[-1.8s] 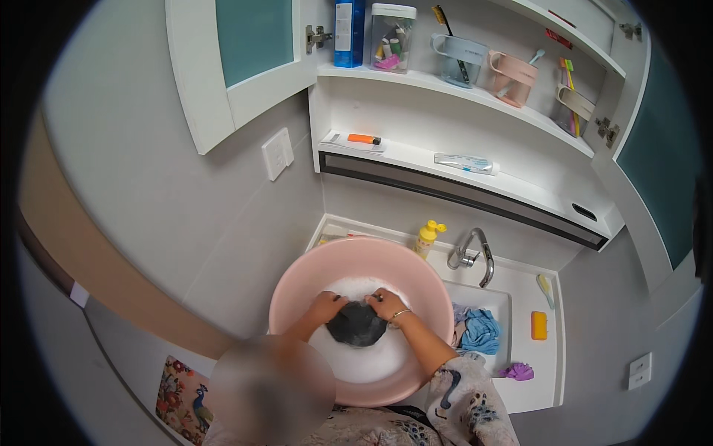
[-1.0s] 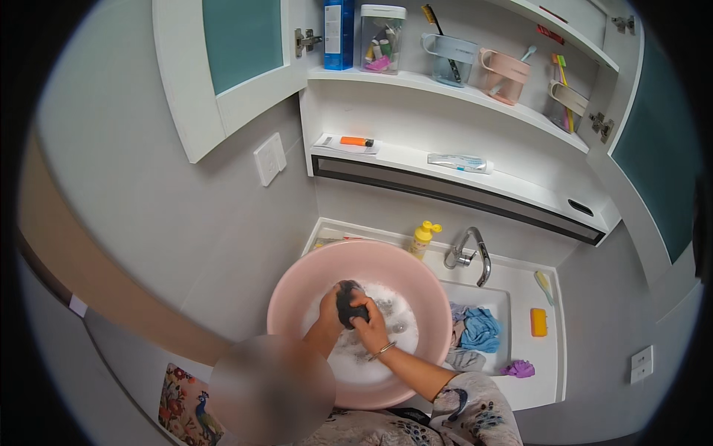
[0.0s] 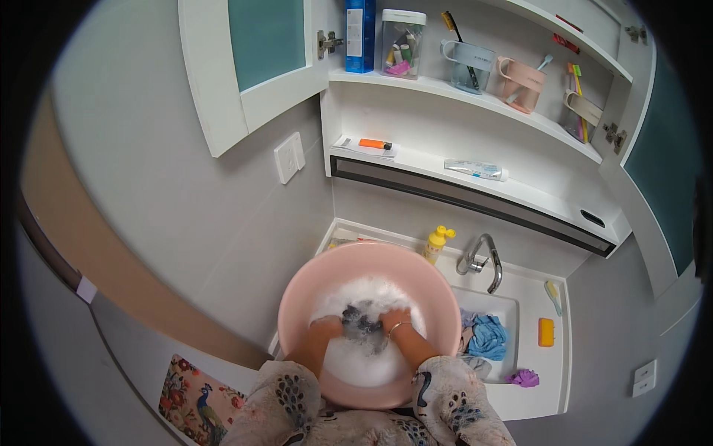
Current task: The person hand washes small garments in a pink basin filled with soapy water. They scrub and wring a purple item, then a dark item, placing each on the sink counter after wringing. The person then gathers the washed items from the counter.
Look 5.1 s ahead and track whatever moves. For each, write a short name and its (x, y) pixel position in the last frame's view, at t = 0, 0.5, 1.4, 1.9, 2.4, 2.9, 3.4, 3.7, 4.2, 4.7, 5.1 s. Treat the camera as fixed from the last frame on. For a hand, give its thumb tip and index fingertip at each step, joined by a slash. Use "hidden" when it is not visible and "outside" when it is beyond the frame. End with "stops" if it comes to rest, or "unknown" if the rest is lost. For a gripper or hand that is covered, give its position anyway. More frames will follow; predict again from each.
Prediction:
dark grey garment: (361, 321) (370, 311) (366, 304) (372, 313) (377, 314) (374, 322) (383, 325) (368, 313) (381, 324) (380, 308) (383, 319)
left hand: (340, 324)/(337, 316) (368, 291)/(378, 297) (366, 307)/(369, 303) (375, 333)/(378, 312) (371, 330)/(370, 314) (372, 338)/(373, 323) (372, 327)/(373, 318) (371, 325)/(367, 320) (385, 343)/(377, 343) (383, 322)/(374, 310) (386, 329)/(377, 319)
right hand: (388, 328)/(382, 320) (386, 298)/(384, 288) (387, 316)/(386, 306) (384, 317)/(369, 292) (385, 324)/(379, 301) (388, 321)/(375, 301) (387, 337)/(391, 332) (381, 329)/(372, 297) (388, 318)/(375, 309) (389, 312)/(386, 307) (393, 325)/(391, 322)

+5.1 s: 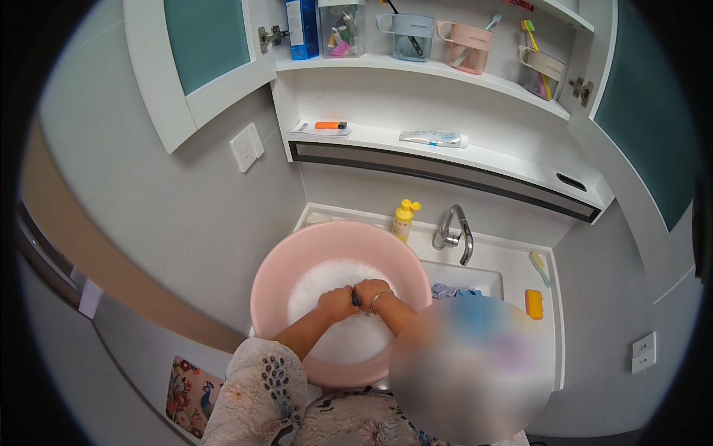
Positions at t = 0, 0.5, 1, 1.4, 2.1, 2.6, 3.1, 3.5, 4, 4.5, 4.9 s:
dark grey garment: (355, 298) (357, 294) (358, 294) (361, 317) (364, 317) (407, 341) (487, 375) stops
left hand: (358, 307)/(349, 298) (360, 305)/(354, 290) (346, 270)/(349, 276) (353, 295)/(358, 297) (348, 300)/(350, 293) (392, 335)/(393, 320) (471, 373)/(471, 367) (471, 371)/(473, 365) (470, 373)/(470, 365) (456, 358)/(453, 353) (424, 342)/(418, 335)
right hand: (366, 303)/(365, 300) (365, 299)/(360, 285) (379, 293)/(375, 275) (376, 322)/(381, 300) (377, 322)/(377, 299) (422, 347)/(424, 324) (496, 382)/(505, 369) (503, 384)/(505, 370) (504, 382)/(507, 367) (517, 370)/(516, 357) (496, 350)/(496, 341)

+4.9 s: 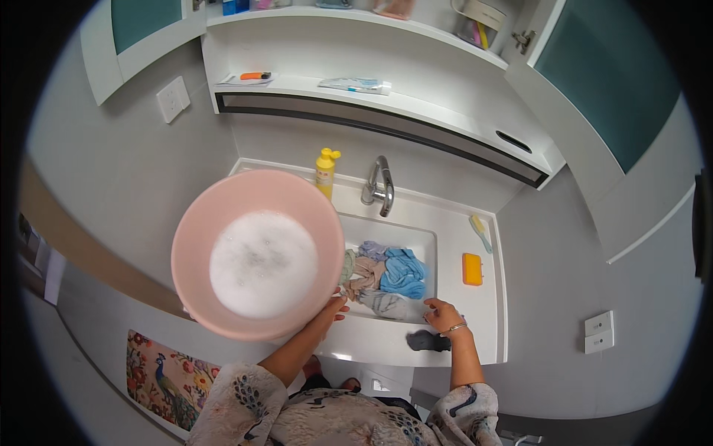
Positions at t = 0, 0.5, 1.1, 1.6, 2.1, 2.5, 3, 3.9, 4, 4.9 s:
blue garment: (403, 272) (403, 272) (403, 272) (403, 272) (403, 272) (403, 272) (402, 271) (399, 276) (399, 273) (421, 308)
light grey garment: (393, 306) (393, 306) (393, 306) (393, 306) (393, 306) (393, 306) (391, 301) (358, 284) (353, 282) (328, 311)
left hand: (345, 299)/(341, 292) (266, 321)/(293, 321) (254, 321)/(257, 318) (233, 309)/(236, 305) (225, 321)/(231, 310) (368, 305)/(364, 292) (379, 319)/(383, 296) (354, 298)/(341, 282) (350, 296)/(334, 279) (325, 324)/(315, 312)
right hand: (426, 314)/(427, 304) (366, 254)/(363, 255) (335, 245)/(332, 247) (326, 247)/(324, 247) (362, 261)/(359, 258) (404, 291)/(403, 281) (411, 301)/(403, 281) (394, 295)/(399, 272) (393, 306)/(389, 283) (434, 320)/(428, 293)

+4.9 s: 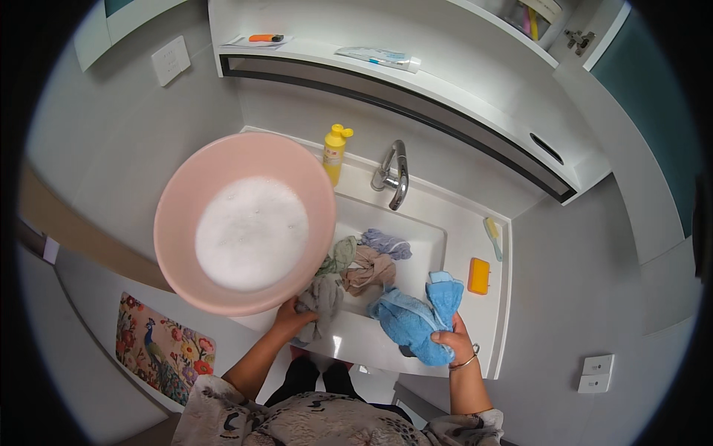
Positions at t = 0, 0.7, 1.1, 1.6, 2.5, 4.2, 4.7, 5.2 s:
blue garment: (421, 320) (354, 330) (353, 327) (360, 331) (357, 345) stops
light grey garment: (321, 303) (307, 308) (302, 309) (310, 316) (319, 334) stops
pale green garment: (340, 255) (340, 255) (340, 255) (340, 255) (340, 255) (367, 256) (299, 306) (294, 306)
beige garment: (369, 270) (369, 270) (369, 270) (369, 270) (369, 270) (421, 264) (366, 323) (358, 327)
lavender garment: (387, 243) (387, 243) (387, 243) (387, 243) (387, 243) (430, 313) (400, 335) (371, 384)
left hand: (316, 316)/(307, 301) (299, 321)/(288, 303) (296, 320)/(288, 300) (305, 325)/(293, 308) (325, 299)/(318, 293) (348, 270)/(366, 245) (300, 324)/(287, 292) (298, 332)/(290, 303)
right hand: (434, 335)/(432, 303) (386, 312)/(379, 291) (385, 308)/(384, 287) (363, 331)/(386, 306) (386, 324)/(390, 308) (426, 277)/(427, 270) (369, 342)/(393, 330) (370, 337)/(383, 324)

